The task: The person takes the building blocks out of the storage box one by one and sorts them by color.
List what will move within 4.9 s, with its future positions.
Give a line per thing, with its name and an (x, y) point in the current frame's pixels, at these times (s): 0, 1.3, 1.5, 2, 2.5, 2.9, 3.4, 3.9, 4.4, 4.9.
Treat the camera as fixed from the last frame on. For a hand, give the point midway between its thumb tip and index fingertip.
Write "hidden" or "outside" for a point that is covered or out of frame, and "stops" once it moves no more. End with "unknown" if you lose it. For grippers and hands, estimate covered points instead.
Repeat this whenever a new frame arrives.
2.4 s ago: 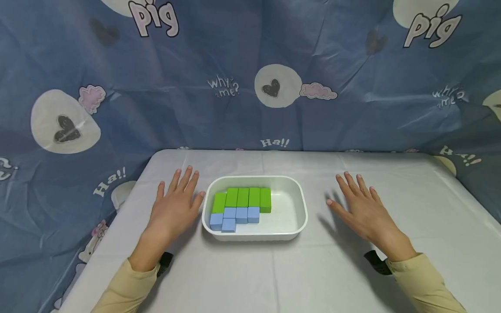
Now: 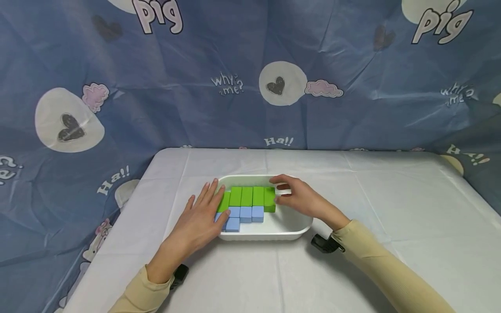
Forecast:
green rectangular block: (269, 199) (270, 198) (270, 198) (273, 191) (287, 182) (310, 177) (322, 183) (320, 194) stops
right hand: (267, 190) (262, 195) (262, 194) (268, 189) (283, 180) (304, 175) (317, 182) (315, 193) stops

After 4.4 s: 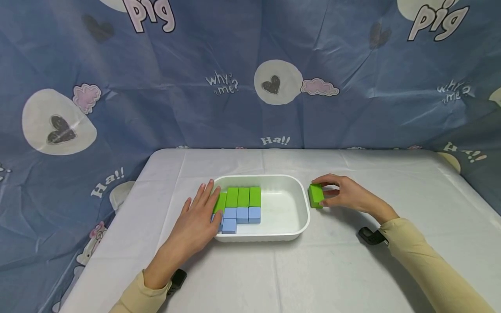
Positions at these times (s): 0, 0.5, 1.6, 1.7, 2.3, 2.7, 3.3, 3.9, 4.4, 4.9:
right hand: (311, 195) (312, 191) (285, 184) (280, 186) (260, 193) (252, 196) stops

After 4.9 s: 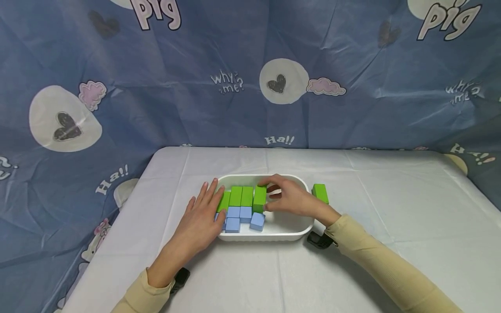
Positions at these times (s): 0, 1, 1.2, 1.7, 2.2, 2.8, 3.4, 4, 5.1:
green rectangular block: (260, 199) (266, 195) (269, 194) (279, 191) (296, 186) (319, 181) (335, 181) (342, 194) (341, 197)
right hand: (256, 197) (263, 194) (266, 193) (276, 189) (295, 185) (317, 179) (334, 180) (339, 191) (338, 182)

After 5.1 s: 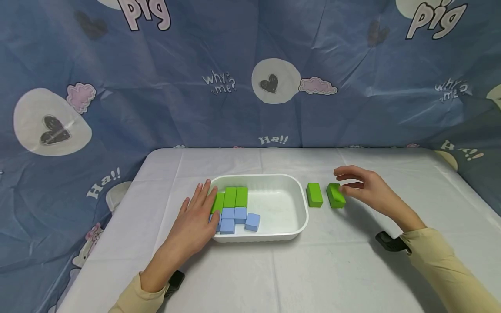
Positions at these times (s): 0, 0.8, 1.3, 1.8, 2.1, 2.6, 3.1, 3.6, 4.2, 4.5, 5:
right hand: (331, 181) (300, 179) (266, 188) (252, 193) (245, 199) (239, 196) (239, 199) (240, 202) (239, 199) (239, 198) (244, 198)

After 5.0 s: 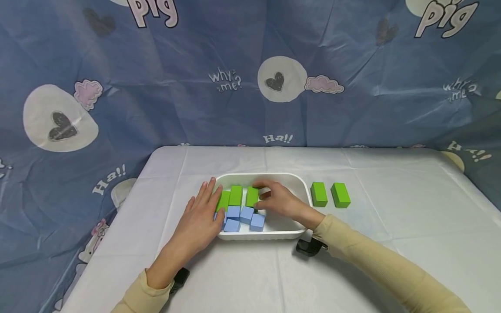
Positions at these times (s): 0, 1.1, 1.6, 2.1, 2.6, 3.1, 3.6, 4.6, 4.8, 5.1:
green rectangular block: (252, 197) (251, 193) (249, 190) (256, 189) (267, 188) (281, 187) (298, 182) (348, 180) (357, 180) (365, 185)
right hand: (249, 196) (249, 191) (247, 189) (253, 188) (264, 187) (278, 187) (296, 182) (345, 179) (355, 180) (362, 183)

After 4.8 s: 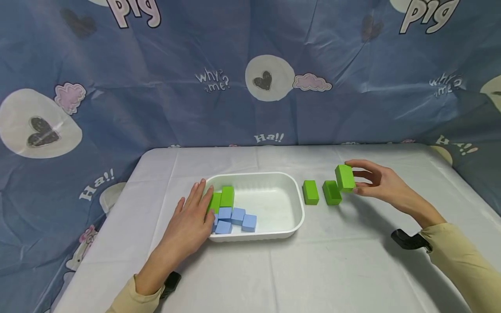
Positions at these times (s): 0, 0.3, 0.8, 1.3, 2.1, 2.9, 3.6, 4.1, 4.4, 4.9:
green rectangular block: (344, 178) (353, 182) (353, 191) stops
right hand: (344, 177) (352, 180) (351, 188) (352, 186) (326, 178) (274, 198) (246, 220) (248, 223) stops

